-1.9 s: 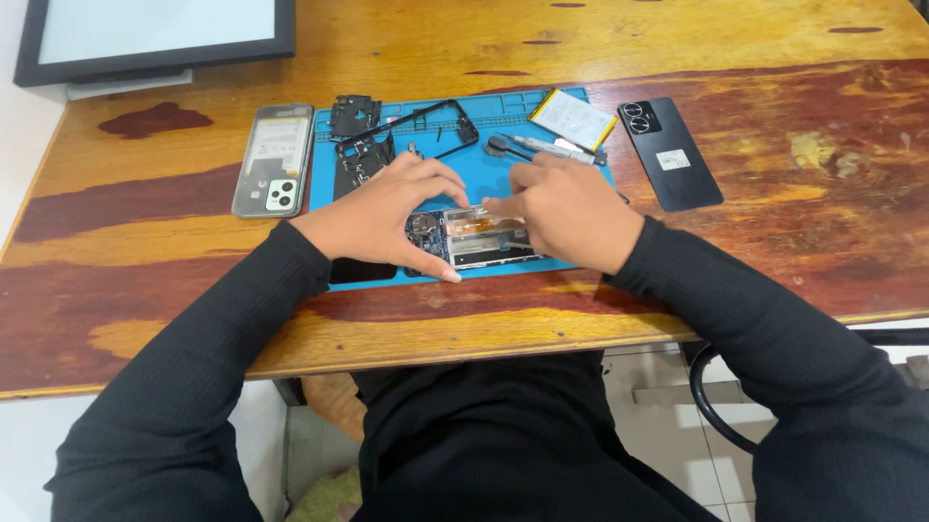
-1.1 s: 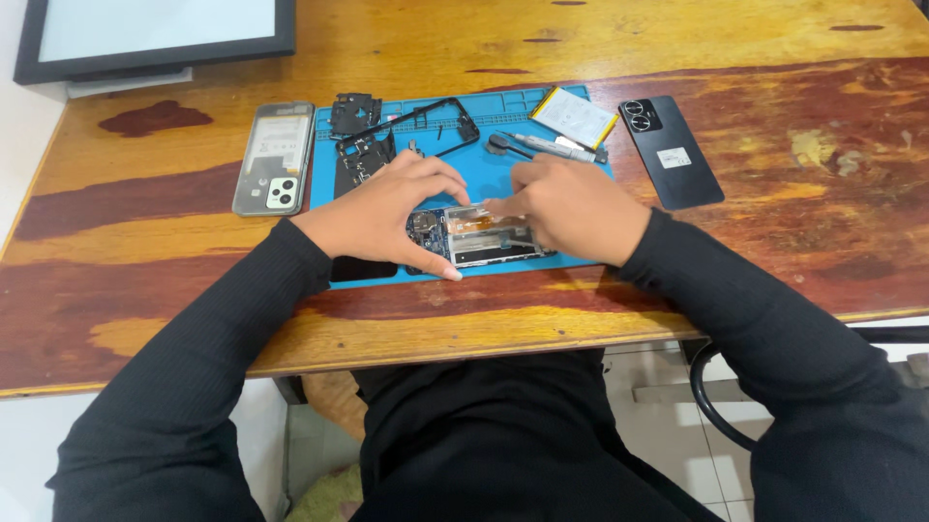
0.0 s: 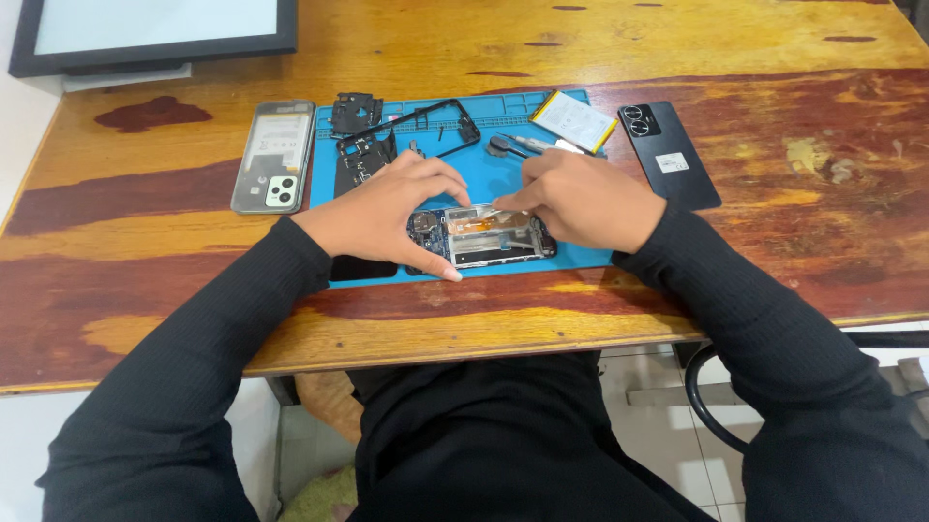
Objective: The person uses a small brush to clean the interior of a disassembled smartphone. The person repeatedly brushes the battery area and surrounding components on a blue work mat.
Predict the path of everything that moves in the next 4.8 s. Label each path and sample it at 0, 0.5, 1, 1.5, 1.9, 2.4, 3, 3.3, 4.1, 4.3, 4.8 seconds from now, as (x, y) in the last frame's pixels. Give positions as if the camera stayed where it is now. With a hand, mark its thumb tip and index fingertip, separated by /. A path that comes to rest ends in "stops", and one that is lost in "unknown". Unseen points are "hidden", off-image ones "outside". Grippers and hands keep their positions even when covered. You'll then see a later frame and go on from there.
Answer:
thin metal cleaning tool with dark handle: (493, 207) hidden hidden hidden hidden (493, 205) hidden hidden (518, 208) (526, 201) (547, 186)
left hand: (448, 284)/(460, 208) (449, 284)/(461, 208) (448, 283)/(460, 206) (447, 283)/(459, 208) (447, 283)/(461, 206) (445, 283)/(457, 208) (445, 283)/(459, 207) (447, 283)/(461, 206) (451, 280)/(461, 199) (449, 283)/(463, 205) (444, 282)/(474, 222)
right hand: (543, 209)/(490, 209) (532, 223)/(482, 219) (535, 213)/(488, 204) (538, 206)/(493, 205) (537, 215)/(490, 197) (535, 206)/(498, 201) (523, 207)/(487, 201) (531, 207)/(490, 208) (543, 209)/(514, 204) (526, 210)/(517, 204) (538, 204)/(543, 190)

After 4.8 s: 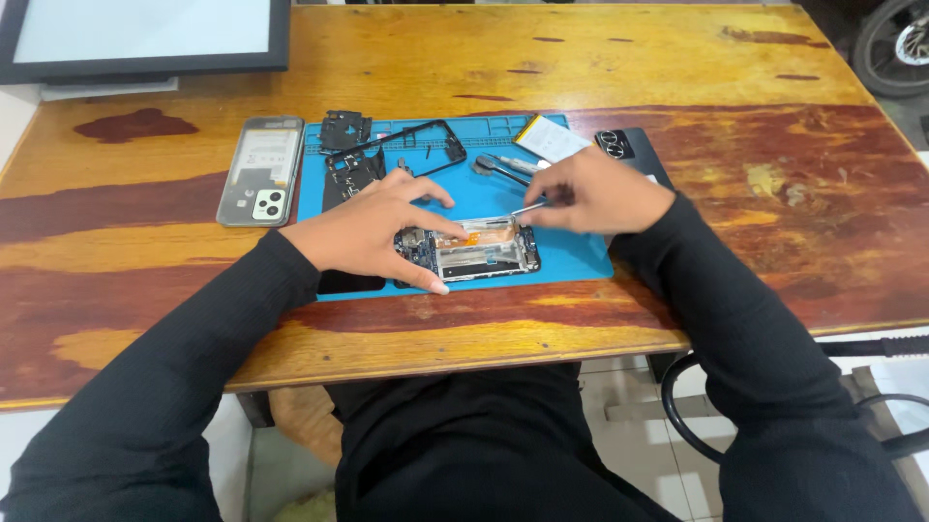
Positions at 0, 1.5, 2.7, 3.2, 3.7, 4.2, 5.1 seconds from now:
thin metal cleaning tool with dark handle: (534, 207) (515, 208) (517, 215) (520, 218) (509, 222) (529, 219) (537, 208)
left hand: (435, 299)/(464, 241) (449, 291)/(476, 224) (449, 294)/(475, 220) (447, 294)/(473, 219) (446, 296)/(472, 221) (446, 295)/(474, 222) (448, 294)/(475, 232)
right hand: (526, 224)/(530, 211) (511, 222)/(517, 206) (536, 221)/(515, 214) (529, 227)/(503, 221) (524, 226)/(500, 217) (534, 229)/(510, 219) (545, 214)/(528, 205)

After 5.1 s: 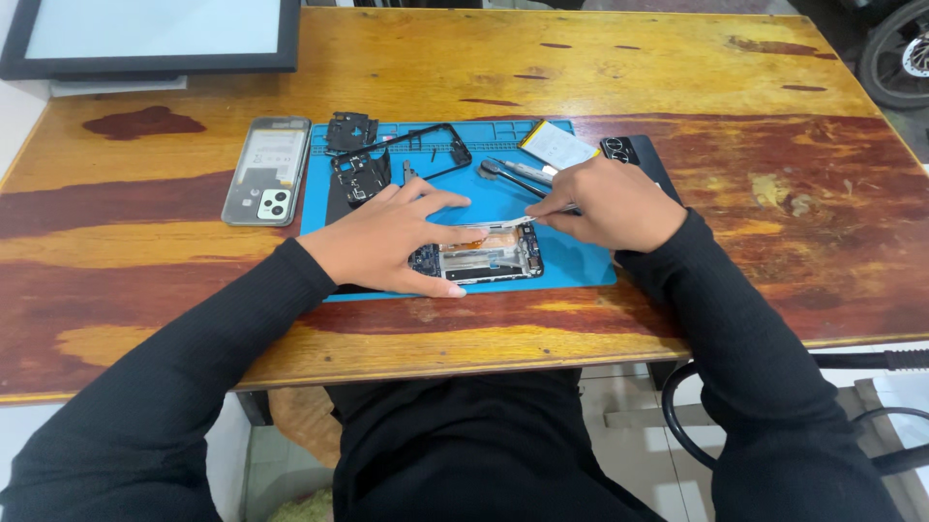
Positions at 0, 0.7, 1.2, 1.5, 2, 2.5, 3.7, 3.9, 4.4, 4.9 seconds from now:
thin metal cleaning tool with dark handle: (543, 215) (548, 212) (548, 214) (547, 214) (533, 220) (520, 224) (542, 213) (541, 209) (543, 213) (502, 220)
left hand: (453, 299)/(481, 237) (453, 300)/(478, 227) (454, 300)/(482, 238) (454, 300)/(480, 240) (453, 300)/(479, 240) (452, 298)/(481, 241) (453, 294)/(482, 233) (453, 296)/(482, 227) (455, 296)/(476, 217) (455, 300)/(467, 216)
right hand: (551, 221)/(534, 212) (543, 223)/(524, 213) (546, 227)/(523, 217) (545, 223)/(524, 213) (538, 225)/(521, 218) (530, 230)/(508, 219) (539, 219)/(527, 210) (540, 215)/(529, 204) (543, 221)/(530, 208) (506, 236)/(505, 220)

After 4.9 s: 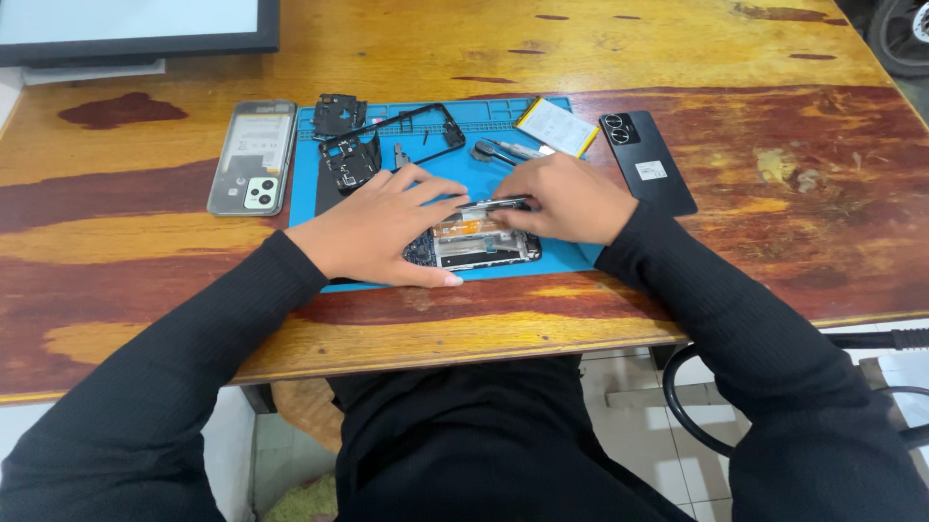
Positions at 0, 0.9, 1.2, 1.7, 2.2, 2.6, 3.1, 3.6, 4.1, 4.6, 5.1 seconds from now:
thin metal cleaning tool with dark handle: (496, 204) (510, 194) (506, 190) (532, 186) (523, 204) (524, 203) (521, 205) (521, 207) (513, 208) (521, 214) (521, 211)
left hand: (448, 288)/(460, 201) (448, 288)/(445, 190) (449, 290)/(475, 197) (451, 289)/(481, 208) stops
right hand: (501, 220)/(500, 204) (501, 209)/(504, 203) (500, 208)/(506, 200) (533, 187)/(536, 186) (530, 207)/(535, 201) (527, 207)/(533, 202) (518, 209)/(529, 205) (521, 213)/(531, 208) (514, 214)/(527, 206) (529, 221)/(536, 215) (524, 222)/(550, 216)

